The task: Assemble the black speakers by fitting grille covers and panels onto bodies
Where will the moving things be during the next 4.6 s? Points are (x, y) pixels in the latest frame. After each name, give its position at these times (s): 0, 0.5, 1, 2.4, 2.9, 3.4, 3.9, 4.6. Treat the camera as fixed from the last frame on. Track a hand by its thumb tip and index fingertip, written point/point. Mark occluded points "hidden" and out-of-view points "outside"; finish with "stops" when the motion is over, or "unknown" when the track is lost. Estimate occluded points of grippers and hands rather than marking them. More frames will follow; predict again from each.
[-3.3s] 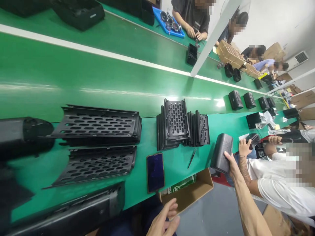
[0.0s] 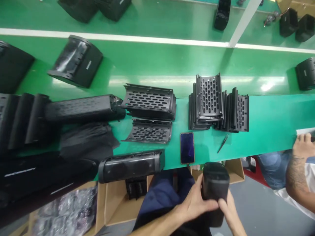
black speaker with slotted grille: (215, 191) (231, 206) (211, 199) (236, 166) hidden hidden hidden (263, 122)
black mesh fabric sheet: hidden hidden hidden hidden hidden hidden (104, 132) (151, 130)
left hand: (219, 204)/(212, 172) (219, 199)/(214, 182) (225, 192)/(211, 160) (266, 175)/(237, 134) (156, 170)/(159, 166) (105, 182)/(117, 176) (43, 189)/(3, 182) outside

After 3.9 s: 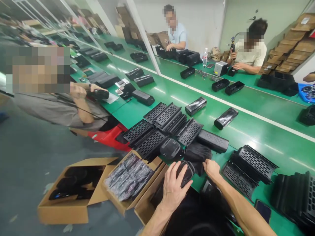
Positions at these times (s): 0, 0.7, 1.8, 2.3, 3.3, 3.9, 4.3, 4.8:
black mesh fabric sheet: (199, 153) (231, 177) (237, 188) (242, 186) (247, 203) (245, 202) (245, 203) (241, 200)
black slotted grille cover: (240, 180) (240, 180) (240, 180) (240, 180) (239, 201) (238, 200) (238, 201) (234, 199)
left hand: (188, 178)/(187, 166) (200, 181)/(201, 172) (231, 176)/(228, 176) (231, 178)/(223, 176) (232, 190)/(224, 181) (230, 189)/(225, 181) (228, 191)/(224, 177) (228, 188)/(224, 175)
right hand: (203, 164)/(206, 164) (239, 177)/(240, 177) (251, 192)/(251, 195) (263, 193)/(264, 198) (272, 208)/(262, 203) (269, 205)/(260, 202) (273, 207)/(263, 211) (265, 203)/(257, 206)

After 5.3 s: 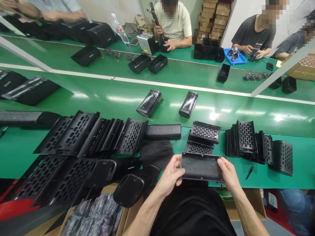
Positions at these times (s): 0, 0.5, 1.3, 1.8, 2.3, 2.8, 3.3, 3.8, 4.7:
black mesh fabric sheet: (201, 168) (201, 167) (202, 167) (205, 169) (206, 183) (198, 164) (198, 166) (197, 167) (190, 161)
black slotted grille cover: (201, 167) (201, 167) (203, 166) (205, 168) (207, 183) (198, 164) (199, 165) (198, 166) (191, 161)
left hand: (187, 170)/(185, 159) (186, 164)/(184, 158) (186, 164)/(184, 159) (187, 167)/(187, 160) (194, 151)/(204, 164) (187, 149)/(207, 156) (189, 150)/(207, 155) (189, 151)/(204, 151) (180, 146)/(199, 156)
right hand: (218, 158)/(215, 164) (216, 158)/(214, 163) (217, 156)/(217, 162) (221, 158)/(222, 161) (215, 155)/(214, 159) (206, 162)/(211, 148) (204, 165)/(210, 148) (203, 166)/(196, 161) (207, 121)/(208, 118)

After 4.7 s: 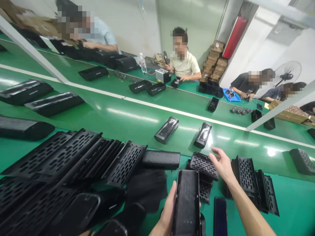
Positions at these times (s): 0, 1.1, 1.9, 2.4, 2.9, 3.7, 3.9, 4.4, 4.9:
black mesh fabric sheet: (188, 203) (181, 190) hidden hidden hidden hidden hidden hidden hidden
black slotted grille cover: (188, 202) (180, 190) (185, 194) (191, 176) (197, 158) (218, 180) (214, 167) (224, 201) (223, 206)
black speaker body with logo: (203, 135) (216, 185) (195, 192) (202, 196) (193, 177) (213, 201) (214, 189) (216, 197) (220, 211)
left hand: (178, 181)/(198, 197) (164, 175)/(193, 176) (180, 181)/(202, 174) (184, 181)/(207, 172) (170, 172)/(193, 159) (183, 201)/(186, 148) (177, 184)/(186, 151) (196, 226)/(193, 192) (199, 234)/(201, 207)
right hand: (208, 154)/(209, 150) (224, 185)/(222, 157) (201, 199)/(206, 165) (204, 199)/(212, 165) (195, 205)/(224, 181) (231, 221)/(247, 190) outside/(268, 174) (225, 207)/(216, 183) (226, 217)/(220, 189)

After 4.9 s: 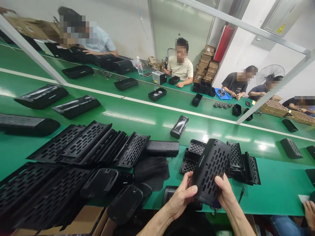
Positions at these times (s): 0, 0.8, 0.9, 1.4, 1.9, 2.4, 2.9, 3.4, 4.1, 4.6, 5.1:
black slotted grille cover: (214, 172) (209, 185) (206, 181) (193, 230) (192, 233) (193, 235) (195, 226) (197, 213) (198, 207) (198, 208) (193, 206)
black speaker body with logo: (211, 172) (206, 188) (201, 189) (195, 213) (193, 216) (194, 217) (196, 215) (197, 212) (198, 205) (198, 206) (194, 204)
left hand: (196, 187)/(197, 175) (183, 175)/(186, 169) (184, 177)/(184, 162) (177, 211)/(176, 188) (174, 216)/(175, 192) (173, 218)/(174, 193) (177, 197)/(178, 190) (180, 188)/(182, 191) (180, 190)/(181, 183) unknown
right hand: (216, 177)/(212, 164) (207, 193)/(211, 166) (206, 209)/(206, 172) (214, 226)/(214, 197) (217, 232)/(214, 200) (214, 231)/(215, 200) (216, 206)/(212, 198) (216, 194)/(213, 198) (217, 198)/(216, 193) (218, 204)/(217, 193) (214, 200)/(213, 191)

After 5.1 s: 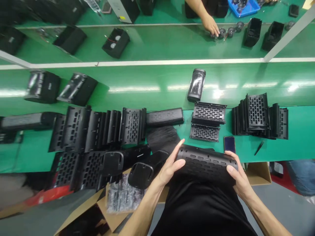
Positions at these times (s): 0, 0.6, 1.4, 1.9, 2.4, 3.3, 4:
black slotted grille cover: (206, 168) (197, 159) (199, 151) (200, 152) (201, 152) (207, 141) (238, 75)
black speaker body with logo: (206, 166) (197, 158) (199, 150) (200, 151) (201, 152) (203, 146) (236, 78)
right hand: (228, 165)/(226, 153) (216, 162)/(216, 148) (219, 151)/(217, 140) (221, 151)/(219, 141) (223, 148)/(220, 143) (221, 145)/(214, 150) (237, 76)/(236, 79)

